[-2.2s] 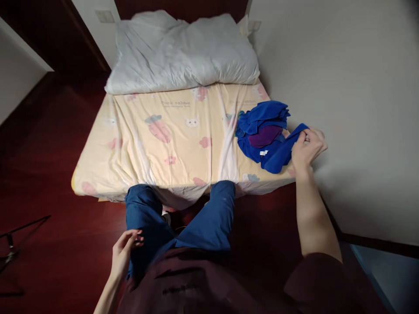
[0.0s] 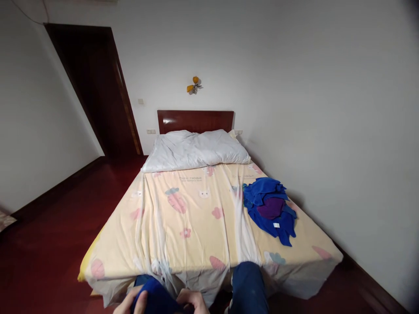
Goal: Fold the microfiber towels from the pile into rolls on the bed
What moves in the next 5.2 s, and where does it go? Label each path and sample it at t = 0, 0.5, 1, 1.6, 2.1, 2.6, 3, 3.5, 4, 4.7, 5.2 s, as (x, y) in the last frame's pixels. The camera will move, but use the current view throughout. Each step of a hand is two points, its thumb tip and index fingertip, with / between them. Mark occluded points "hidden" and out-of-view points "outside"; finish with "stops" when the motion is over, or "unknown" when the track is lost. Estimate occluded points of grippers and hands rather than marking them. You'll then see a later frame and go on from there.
blue microfiber towel: (157, 298) (130, 310) outside (179, 283) (164, 275) (148, 285) (166, 262) (181, 267) (181, 227) (183, 224) (184, 229)
right hand: outside/(167, 309) outside/(163, 282) (162, 265)/(163, 275) (175, 259)/(167, 262) (210, 275)/(202, 270) (224, 287)/(219, 285) (250, 238)/(247, 237) (267, 246)/(266, 246) (238, 197)/(236, 197) (235, 233)/(233, 234) (240, 246)/(238, 249)

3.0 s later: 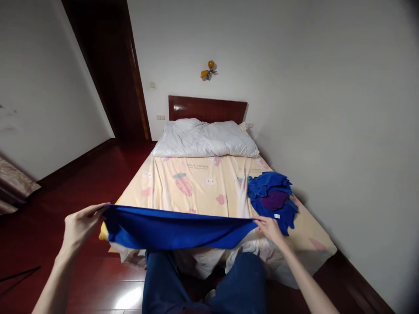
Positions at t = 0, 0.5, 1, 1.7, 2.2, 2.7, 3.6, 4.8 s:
blue microfiber towel: (178, 229) (189, 237) (190, 205) (190, 204) (190, 209) stops
right hand: (253, 220)/(250, 219) (269, 226)/(267, 227) (245, 184)/(243, 185) (237, 217)/(235, 217) (241, 228)/(238, 230) (192, 209)/(193, 202) (225, 193)/(231, 190) (233, 217)/(235, 210)

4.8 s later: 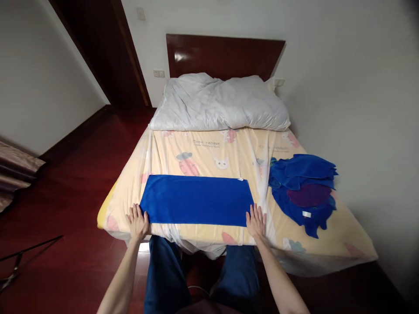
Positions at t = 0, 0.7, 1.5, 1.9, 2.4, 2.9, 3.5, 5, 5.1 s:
blue microfiber towel: (196, 200) (196, 200) (196, 200) (196, 200) (196, 200) (197, 197) (199, 192) (218, 275) (214, 256)
left hand: (145, 213)/(137, 204) (205, 261)/(204, 245) (206, 232)/(197, 217) (206, 233)/(198, 218) (205, 231)/(199, 219) (206, 232)/(199, 219) (199, 233)/(196, 218) (154, 238)/(155, 219) (165, 214)/(164, 202)
right hand: (248, 214)/(252, 205) (237, 274)/(230, 268) (236, 274)/(230, 269) (236, 250)/(229, 245) (199, 177)/(199, 175) (200, 173)/(201, 172) (205, 162)/(207, 161) (293, 232)/(288, 217) (273, 212)/(272, 202)

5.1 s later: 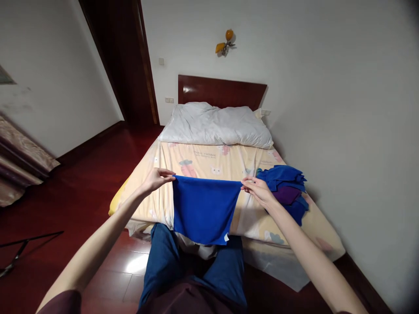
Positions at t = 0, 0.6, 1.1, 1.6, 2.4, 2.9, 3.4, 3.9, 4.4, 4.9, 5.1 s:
blue microfiber towel: (205, 208) (202, 171) (197, 199) (197, 201) (197, 204) (197, 203) (198, 203) (200, 194) stops
left hand: (177, 177)/(175, 174) (174, 183)/(175, 179) (175, 216)/(174, 216) (175, 220)/(173, 223) (181, 180)/(181, 183) (181, 175)/(181, 177) (183, 177)/(183, 177) (187, 168)/(186, 169) (197, 175)/(196, 170) (196, 190)/(197, 183) (186, 196)/(185, 187)
right hand: (241, 180)/(243, 180) (231, 186)/(233, 186) (217, 217)/(220, 218) (219, 224)/(221, 225) (212, 182)/(213, 186) (213, 179)/(212, 181) (210, 177)/(212, 179) (216, 173)/(216, 174) (204, 177)/(205, 172) (204, 191)/(205, 184) (215, 194)/(217, 188)

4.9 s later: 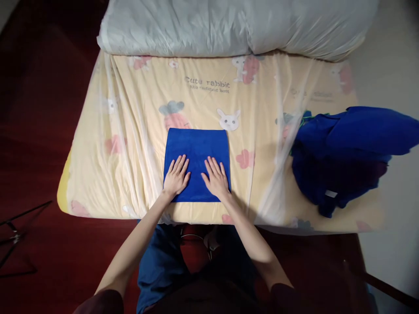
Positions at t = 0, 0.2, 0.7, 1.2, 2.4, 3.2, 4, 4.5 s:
blue microfiber towel: (197, 165) (197, 165) (197, 165) (194, 170) (195, 168) (195, 168) (195, 184) (195, 181)
left hand: (190, 173)/(191, 159) (174, 186)/(171, 171) (162, 213)/(170, 200) (161, 205)/(168, 196) (161, 196)/(162, 192) (166, 207)/(173, 194) (158, 222)/(168, 209) (159, 215)/(161, 211)
right hand: (205, 173)/(206, 159) (224, 178)/(228, 165) (220, 209)/(216, 197) (227, 204)/(221, 194) (232, 196)/(231, 191) (225, 207)/(220, 196) (233, 222)/(225, 212) (234, 218)/(230, 216)

